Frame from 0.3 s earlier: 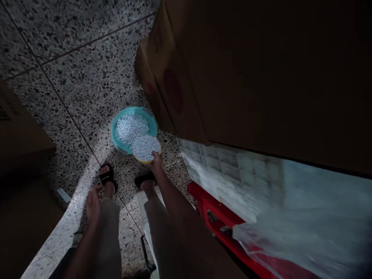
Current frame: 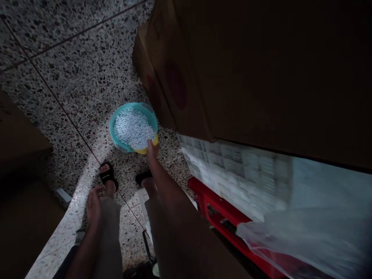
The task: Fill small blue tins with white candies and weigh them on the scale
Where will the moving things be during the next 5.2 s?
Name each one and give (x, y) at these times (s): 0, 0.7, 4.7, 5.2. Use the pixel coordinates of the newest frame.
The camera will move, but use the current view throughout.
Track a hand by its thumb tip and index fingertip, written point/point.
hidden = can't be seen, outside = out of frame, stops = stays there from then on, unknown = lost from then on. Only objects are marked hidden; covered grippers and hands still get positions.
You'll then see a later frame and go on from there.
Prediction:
small yellow bowl: (144, 141) (140, 130) hidden hidden
right hand: (149, 140)/(154, 141) (132, 135)/(151, 131) unknown

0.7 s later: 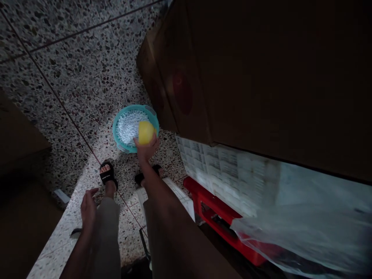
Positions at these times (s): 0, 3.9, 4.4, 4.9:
small yellow bowl: (146, 133) hidden hidden (153, 148)
left hand: (87, 191)/(97, 190) outside unknown

